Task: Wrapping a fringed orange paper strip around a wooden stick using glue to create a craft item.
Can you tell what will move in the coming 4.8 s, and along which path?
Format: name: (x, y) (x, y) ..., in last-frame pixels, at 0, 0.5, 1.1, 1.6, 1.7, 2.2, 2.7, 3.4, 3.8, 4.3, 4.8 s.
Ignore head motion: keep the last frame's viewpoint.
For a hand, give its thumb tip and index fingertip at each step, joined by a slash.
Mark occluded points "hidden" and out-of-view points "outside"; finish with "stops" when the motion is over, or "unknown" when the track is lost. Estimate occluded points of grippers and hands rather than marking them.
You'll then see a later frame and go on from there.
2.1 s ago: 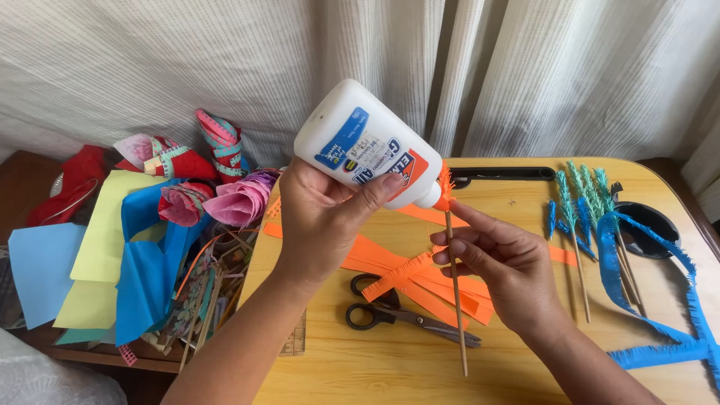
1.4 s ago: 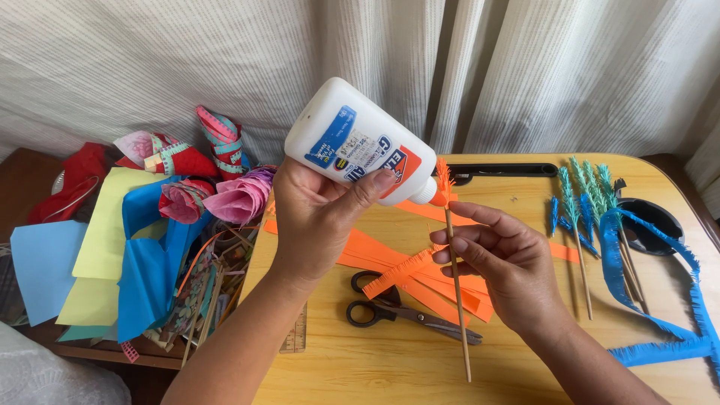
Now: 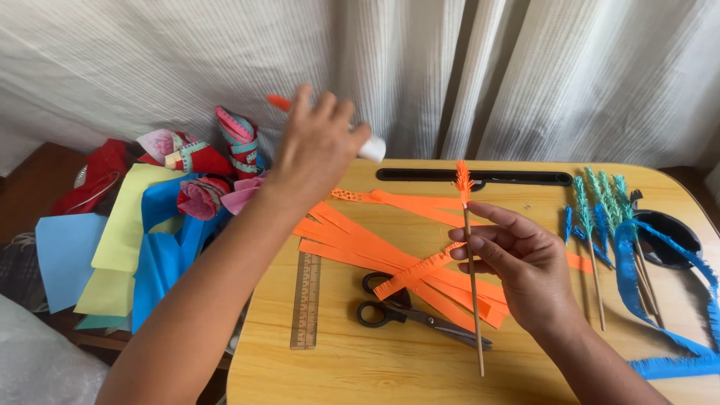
white glue bottle with orange cap: (335, 130) (350, 143) (350, 152) stops
wooden stick with orange fringed tip: (471, 268) (474, 264) (518, 231) (507, 236) (505, 237) (483, 254) (463, 267) (454, 271) (452, 273) stops
fringed orange paper strip: (416, 271) (416, 271) (461, 244) (397, 257) (386, 259) (395, 216) (408, 217) (386, 225) (385, 224) (383, 224) (379, 224)
left hand: (342, 141)/(361, 128) (352, 159)/(352, 158) (467, 253)/(453, 247) (441, 227)/(429, 218) (427, 220)/(428, 218) (416, 223)/(424, 203) (431, 231)/(427, 225) (433, 231)/(428, 229) (431, 228)/(426, 227) (433, 229)/(422, 229) (432, 228)/(422, 231)
right hand: (474, 241)/(470, 207) (477, 238)/(473, 206) (525, 207)/(528, 171) (513, 213)/(514, 178) (512, 214)/(511, 180) (487, 230)/(485, 196) (467, 254)/(462, 218) (457, 270)/(454, 232) stops

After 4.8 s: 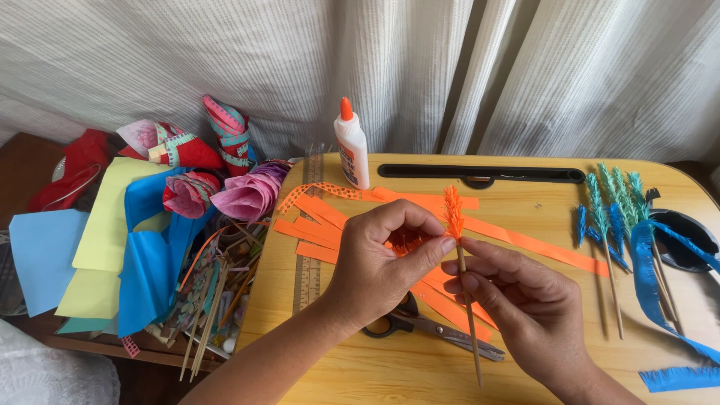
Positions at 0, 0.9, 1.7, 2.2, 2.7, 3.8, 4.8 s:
wooden stick with orange fringed tip: (465, 286) (463, 284) (465, 285) (505, 258) (502, 257) (521, 270) (525, 266)
fringed orange paper strip: (402, 244) (405, 245) (406, 246) (465, 211) (459, 221) (478, 249) (475, 257)
left hand: (452, 239)/(440, 242) (453, 240)/(441, 244) (448, 241)/(441, 243) (494, 317)/(464, 315) (500, 307)/(497, 320) (501, 313)/(486, 321) (508, 315)/(476, 319)
right hand: (470, 286)/(466, 242) (473, 289)/(470, 262) (473, 288)/(467, 252) (520, 252)/(525, 211) (521, 258)/(527, 219) (548, 249)/(561, 241) (552, 238)/(555, 227)

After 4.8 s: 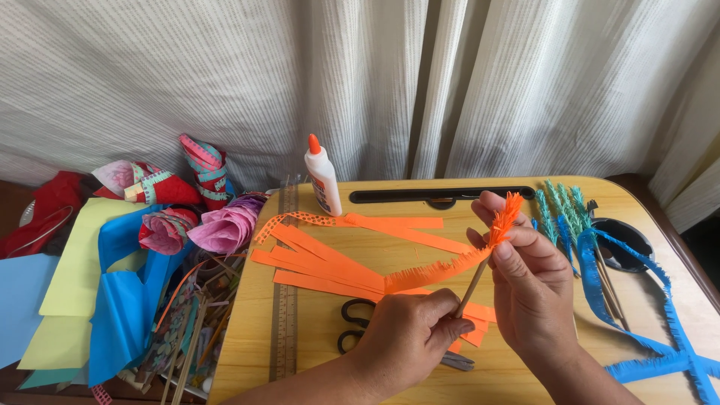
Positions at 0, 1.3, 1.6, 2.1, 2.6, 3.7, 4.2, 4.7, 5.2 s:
wooden stick with orange fringed tip: (478, 276) (474, 269) (477, 268) (469, 275) (463, 278) (471, 267) (564, 234) (546, 242) (485, 276)
fringed orange paper strip: (435, 271) (436, 298) (439, 297) (436, 267) (447, 248) (479, 298) (479, 298) (457, 276) (425, 242)
left hand: (470, 323)/(442, 329) (458, 311)/(439, 314) (459, 312)/(436, 316) (462, 317)/(461, 319) (466, 319)/(480, 320) (453, 301)/(452, 310) (474, 269)/(472, 264) (500, 249)/(481, 245) (444, 250)/(418, 246)
right hand: (497, 248)/(498, 239) (498, 249)/(491, 240) (504, 247)/(484, 249) (490, 259)/(491, 248) (469, 259)/(467, 247) (481, 248)/(480, 237) (585, 203)/(584, 200) (561, 208)/(560, 201) (491, 246)/(485, 234)

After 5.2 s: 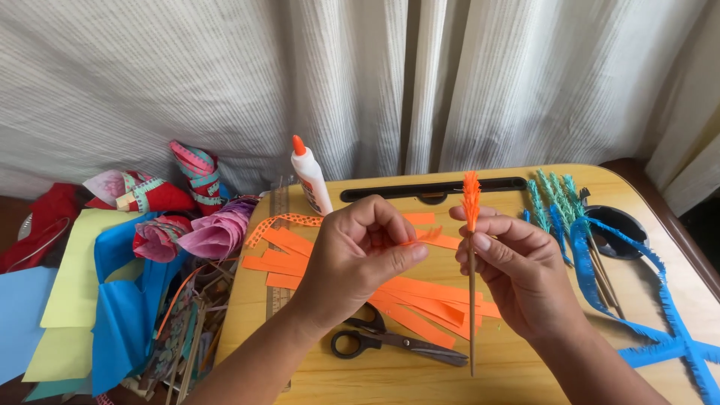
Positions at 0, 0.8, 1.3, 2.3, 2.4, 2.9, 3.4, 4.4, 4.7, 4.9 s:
fringed orange paper strip: (405, 243) (408, 252) (434, 244) (414, 265) (414, 264) (433, 243) (434, 241) (434, 244) (436, 246) (440, 249)
left hand: (425, 250)/(399, 248) (435, 251)/(421, 246) (433, 250)/(422, 245) (430, 251)/(420, 245) (428, 250)/(417, 243) (430, 249)/(418, 244) (430, 249)/(416, 246) (431, 251)/(418, 247) (435, 252)/(424, 245) (438, 259)/(429, 252)
right hand: (477, 243)/(470, 231) (470, 241)/(459, 232) (470, 242)/(457, 232) (468, 242)/(453, 235) (467, 245)/(450, 238) (466, 248)/(454, 233) (465, 255)/(457, 237) (460, 251)/(453, 246) (467, 251)/(459, 243) (469, 247)/(460, 244)

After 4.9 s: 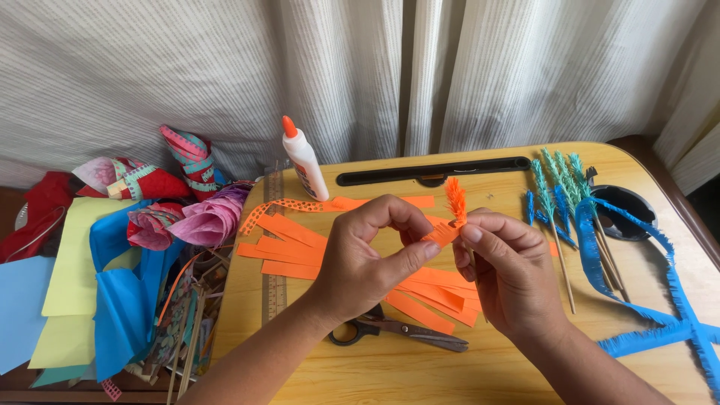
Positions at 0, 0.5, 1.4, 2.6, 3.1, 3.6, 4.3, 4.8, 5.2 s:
wooden stick with orange fringed tip: (468, 251) (464, 246) (486, 243) (487, 232) (485, 227) (487, 224) (490, 222) (484, 227) (487, 230)
fringed orange paper strip: (438, 235) (429, 245) (441, 221) (444, 220) (446, 203) (448, 203) (453, 201) (447, 233) (439, 273)
left hand: (436, 245)/(426, 238) (444, 250)/(447, 230) (482, 288)/(489, 279) (464, 277)/(459, 278) (461, 273)/(452, 275) (461, 271)/(450, 276) (468, 274)/(473, 282) (469, 268)/(464, 282) (453, 273)/(452, 287)
right hand: (469, 231)/(460, 228) (462, 232)/(455, 230) (488, 225)/(483, 218) (509, 211)/(511, 198) (506, 208)/(511, 195) (510, 202)/(507, 194) (512, 194)/(486, 178) (510, 201)/(493, 200) (509, 208)/(488, 195)

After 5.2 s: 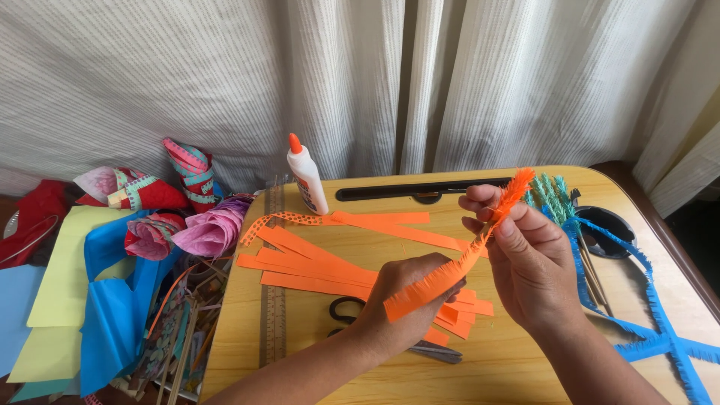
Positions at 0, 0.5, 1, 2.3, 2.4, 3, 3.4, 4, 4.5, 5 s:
wooden stick with orange fringed tip: (480, 243) (479, 242) (480, 243) (483, 239) (483, 239) (472, 242) (446, 261) (443, 262) stops
fringed orange paper strip: (436, 282) (428, 248) (435, 229) (463, 212) (462, 211) (447, 212) (385, 220) (374, 243) (376, 266) (373, 262)
left hand: (449, 284)/(448, 297) (462, 281)/(462, 292) (461, 279)/(454, 290) (459, 278)/(481, 272) (458, 278)/(483, 272) (444, 253)/(454, 228) (436, 251)/(429, 232) (437, 250)/(423, 247) (435, 250)/(426, 244) (433, 245)/(420, 242)
right hand: (501, 222)/(482, 210) (497, 230)/(497, 217) (492, 233)/(497, 223) (501, 229)/(498, 210) (500, 228)/(498, 206) (487, 229)/(486, 220) (460, 246)/(455, 237) (456, 246)/(453, 238) (457, 247)/(447, 240) (456, 248)/(441, 239)

